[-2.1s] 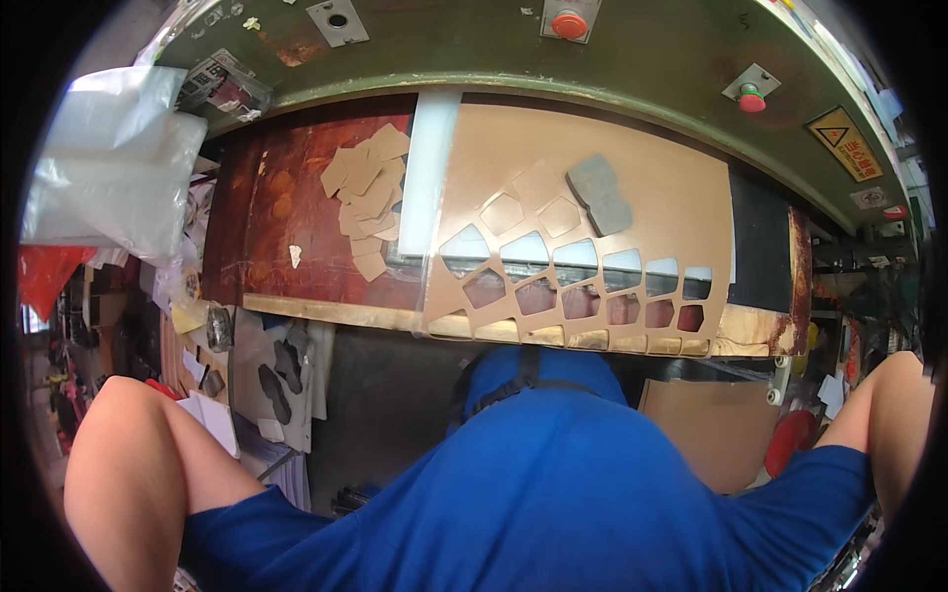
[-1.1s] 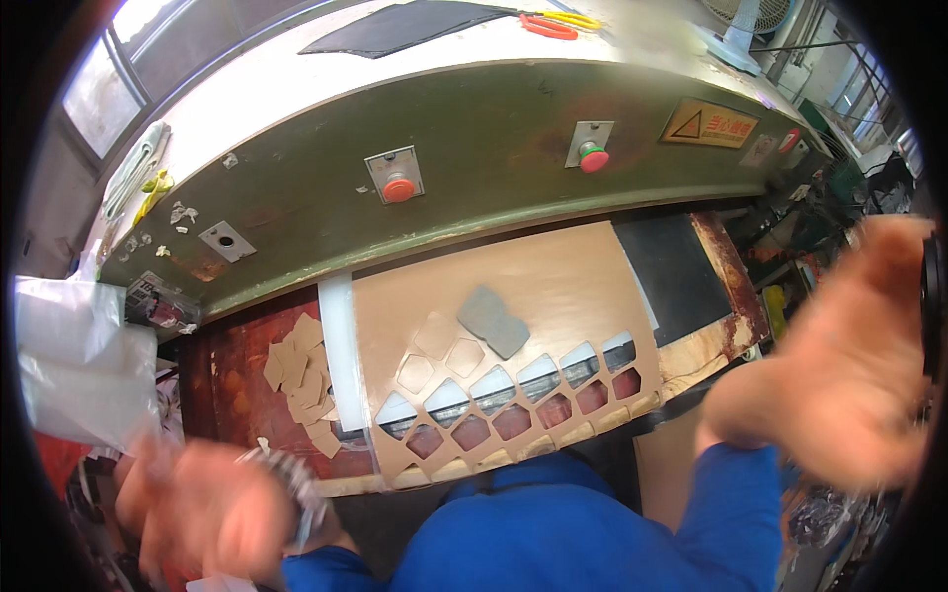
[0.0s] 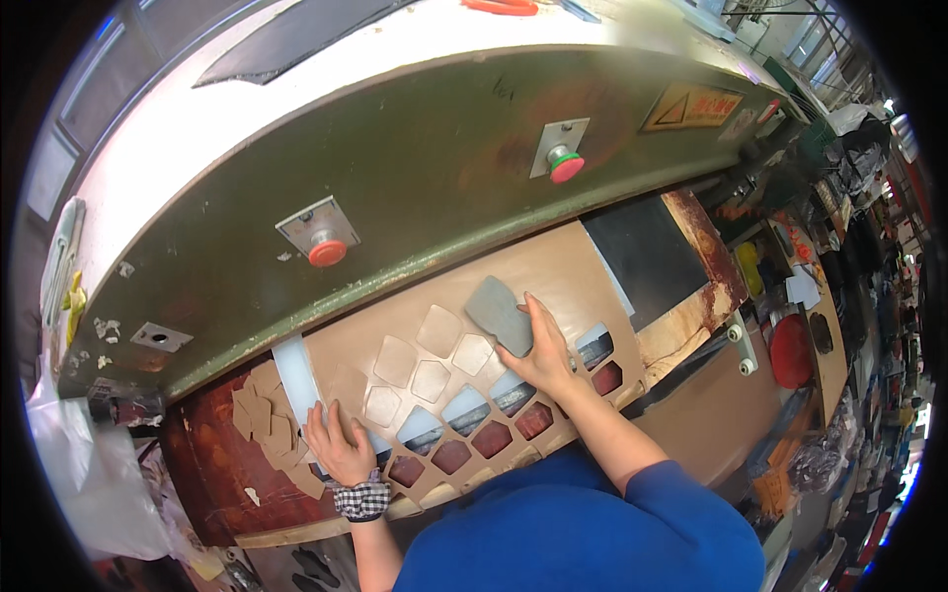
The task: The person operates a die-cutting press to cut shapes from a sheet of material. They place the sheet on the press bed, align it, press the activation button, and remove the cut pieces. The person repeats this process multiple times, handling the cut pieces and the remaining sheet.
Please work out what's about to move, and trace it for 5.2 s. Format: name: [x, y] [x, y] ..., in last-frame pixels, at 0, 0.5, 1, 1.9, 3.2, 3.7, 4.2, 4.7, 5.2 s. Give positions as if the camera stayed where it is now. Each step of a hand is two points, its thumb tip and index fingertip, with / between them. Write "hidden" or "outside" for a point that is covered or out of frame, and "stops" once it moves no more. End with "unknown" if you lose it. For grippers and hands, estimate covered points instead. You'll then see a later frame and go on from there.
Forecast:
grey cutting die: [499, 315] [495, 248] [511, 265] [535, 290] hidden [521, 223] [553, 275] [589, 264] hidden
tan sheet with cut-out holes: [471, 360] [460, 330] [462, 317] [501, 341] [445, 312] [459, 311] [476, 342] [470, 344] [437, 316]
worn red sliding press table: [215, 459] [224, 434] [222, 414] [246, 452] [222, 405] [227, 418] [229, 448] [228, 435] [217, 406]
left hand: [351, 424]/[334, 404] [333, 416]/[327, 416] [326, 384]/[331, 398] [390, 466]/[389, 474] [318, 365]/[320, 377] [323, 398]/[328, 402] [366, 457]/[361, 463] [365, 462]/[361, 466] [314, 379]/[313, 388]
right hand: [502, 348]/[529, 292] [545, 154]/[609, 122] [591, 216]/[622, 196] [535, 309]/[567, 255] [555, 176]/[613, 138] [613, 273]/[613, 274] [555, 295]/[595, 245] [611, 264]/[638, 240] [513, 144]/[594, 116]

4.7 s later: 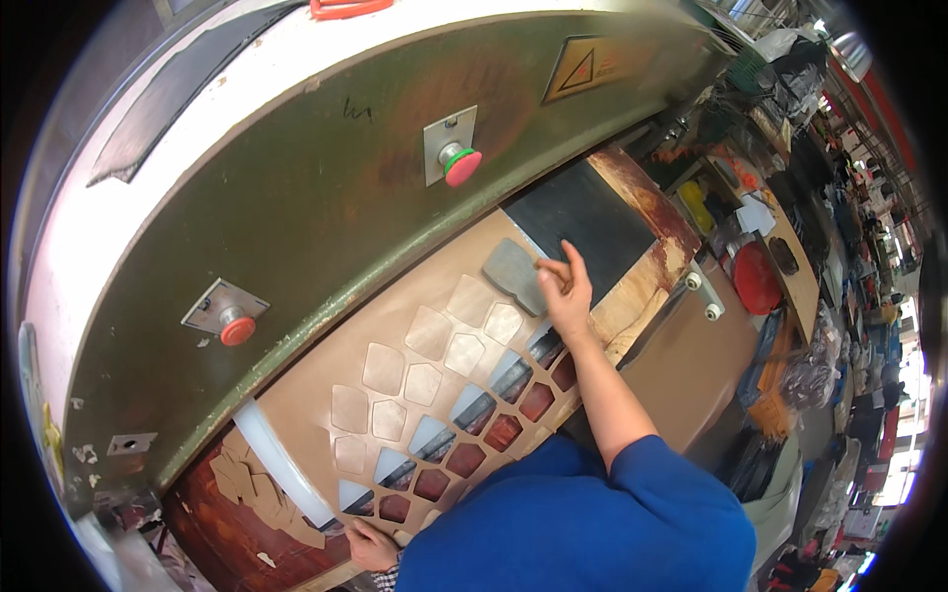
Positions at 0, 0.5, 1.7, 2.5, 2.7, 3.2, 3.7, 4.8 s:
grey cutting die: [517, 275] hidden [494, 271] [611, 277] [615, 287] [612, 297] stops
tan sheet with cut-out holes: [422, 377] [383, 357] [415, 364] [423, 383] [414, 387] [394, 396] [399, 406] [397, 418]
worn red sliding press table: [222, 525] [203, 499] hidden [216, 533] stops
left hand: [354, 518]/[352, 522] [282, 452]/[285, 460] [320, 500]/[311, 497] [317, 502]/[300, 494] [316, 495]/[299, 494] [308, 486]/[292, 477] [304, 486]/[292, 465] [364, 479]/[353, 458]
right hand: [539, 273]/[561, 240] [405, 181]/[485, 130] [521, 310]/[540, 279] [604, 292]/[626, 262] [607, 296]/[622, 268] [377, 478]/[340, 457] [353, 465]/[344, 464] [358, 507]/[345, 495]

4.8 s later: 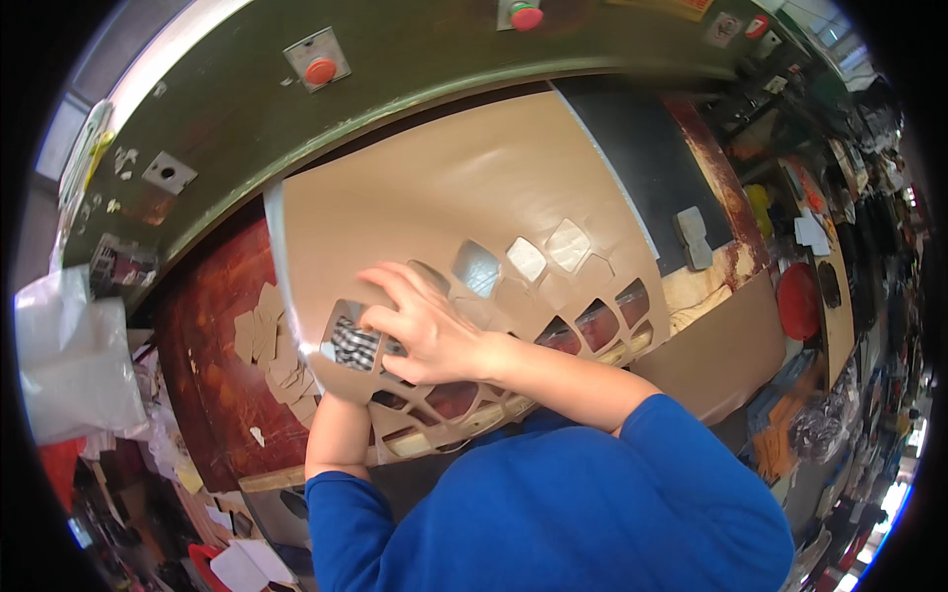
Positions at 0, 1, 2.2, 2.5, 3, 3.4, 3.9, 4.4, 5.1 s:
tan sheet with cut-out holes: [467, 259] [483, 246] [518, 239] [534, 232] [519, 240] [522, 237] [521, 210] [532, 193] [482, 231]
left hand: [407, 319]/[401, 297] [426, 293]/[419, 275] [515, 279]/[521, 248] [567, 255]/[566, 220] [549, 242]/[556, 220] [539, 252]/[535, 225] [548, 251]/[554, 213] [579, 247]/[584, 214] [326, 297]/[308, 276]
right hand: [389, 345]/[382, 323] [462, 300]/[465, 254] [462, 325]/[469, 306] [550, 302]/[562, 284] [550, 260]/[571, 217] [602, 258]/[611, 223] [585, 213]/[585, 210] [609, 201]/[609, 209] [641, 220]/[642, 224]

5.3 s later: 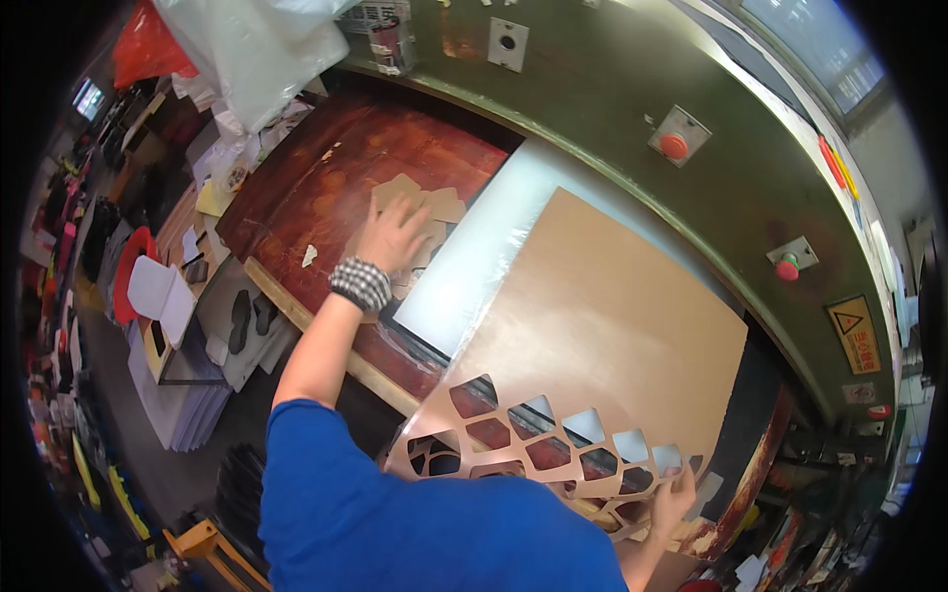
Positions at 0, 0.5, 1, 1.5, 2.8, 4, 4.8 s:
grey cutting die: [705, 493] [707, 488] [707, 485] [595, 345] hidden [359, 464] [415, 473]
tan sheet with cut-out holes: [585, 355] [598, 365] [577, 338] [581, 318] [538, 389] [435, 505] [439, 501]
worn red sliding press table: [318, 185] [318, 185] [318, 185] [318, 185] [319, 202] [243, 342] [253, 327]
left hand: [422, 241]/[425, 217] [476, 327]/[466, 308] [441, 276]/[432, 257] [448, 278]/[449, 257] [422, 307]/[413, 313] [308, 468]/[306, 471] [317, 446]/[315, 449]
right hand: [671, 474]/[680, 461] [700, 494]/[714, 497] [692, 487]/[718, 486] [575, 370]/[624, 342] [732, 474]/[753, 512] [359, 470]/[403, 457] [617, 585]/outside

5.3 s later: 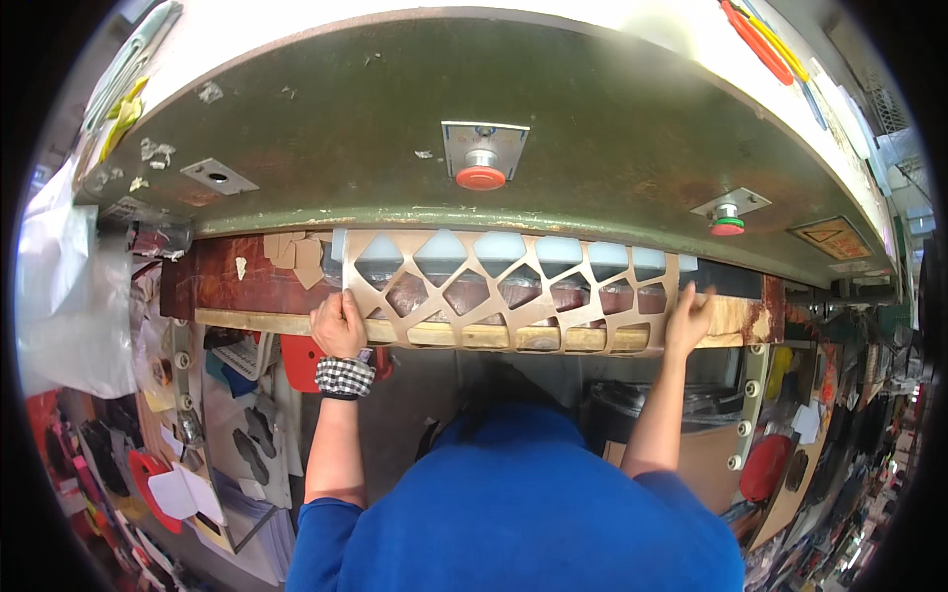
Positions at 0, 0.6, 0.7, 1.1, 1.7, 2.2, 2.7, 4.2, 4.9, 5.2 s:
grey cutting die: [447, 270] [447, 270] [437, 290] [495, 316] [497, 231] [497, 231] [497, 231] [497, 231] [497, 231] [575, 262]
tan sheet with cut-out holes: [507, 284] [504, 309] [503, 316] [501, 334] [499, 303] [504, 268] [503, 289] [489, 263] [500, 290] [498, 308]
worn red sliding press table: [230, 275] [226, 295] [227, 306] [229, 320] [229, 274] [238, 235] [228, 266] [227, 236] [227, 263] [218, 279]
left hand: [347, 292]/[348, 303] [352, 354]/[349, 364] [356, 368]/[351, 377] [359, 408]/[358, 417] [353, 331]/[349, 345] [344, 271]/[341, 287] [339, 322]/[339, 332] [334, 249]/[332, 262] [342, 323]/[335, 333] [347, 373]/[339, 374]
right hand: [689, 279]/[710, 281] [542, 298]/[575, 263] [451, 322]/[478, 265] [494, 340]/[547, 282] [681, 181]/[751, 201] [679, 263]/[700, 269] [642, 294]/[667, 283] [661, 201]/[718, 210] [565, 278]/[613, 239] [562, 301]/[614, 265]

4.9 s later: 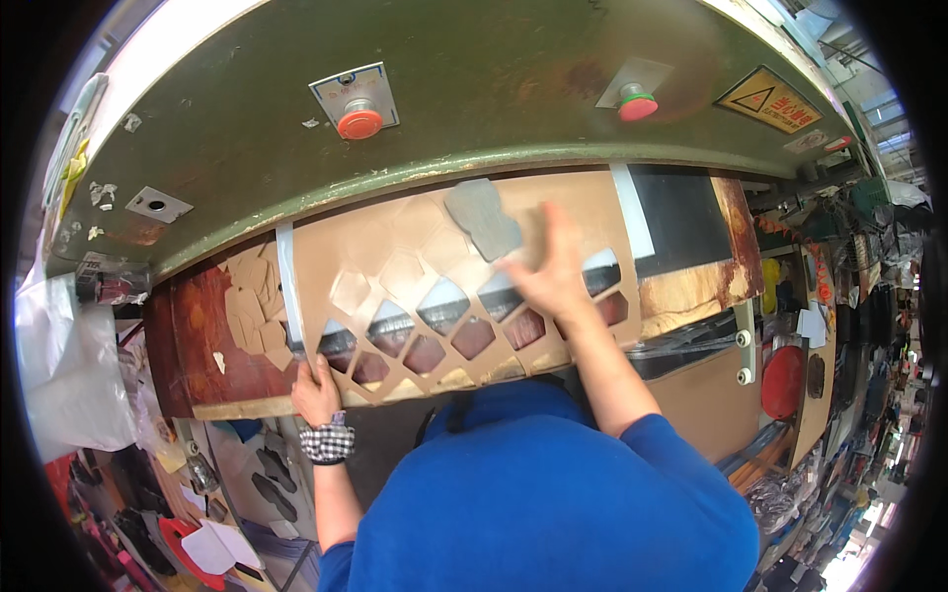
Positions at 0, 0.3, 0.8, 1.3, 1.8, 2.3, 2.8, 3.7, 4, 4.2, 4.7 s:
grey cutting die: [483, 219] [519, 245] [549, 249] [544, 244] [539, 239] [534, 234] [595, 259] [572, 191] [564, 170] [559, 157] [559, 168]
tan sheet with cut-out holes: [462, 284] [465, 302] [467, 292] [432, 261] [453, 247] [467, 285] [465, 297] [448, 234] [447, 239] [441, 237] [446, 200]
worn red sliding press table: [199, 333] [195, 351] [195, 351] [192, 309] [192, 300] [195, 345] [199, 352] [194, 299] [200, 303] hidden hidden
left hand: [319, 359]/[316, 370] [338, 405]/[331, 408] [333, 393]/[326, 400] [296, 293]/[291, 308] [294, 295]/[295, 306] [319, 389]/[321, 396] [329, 415]/[333, 423] [289, 284]/[287, 292] [282, 292]/[276, 289] [283, 276]/[272, 268] [370, 203]/[359, 193]
right hand: [518, 259]/[557, 207] [520, 283]/[566, 233] [558, 260]/[605, 224] [568, 113]/[657, 108] [611, 232]/[616, 229] [523, 258]/[577, 207] [585, 280]/[638, 245] [602, 187]/[641, 177] [596, 222]/[599, 225] [595, 227]/[600, 227] [533, 193]/[566, 154]

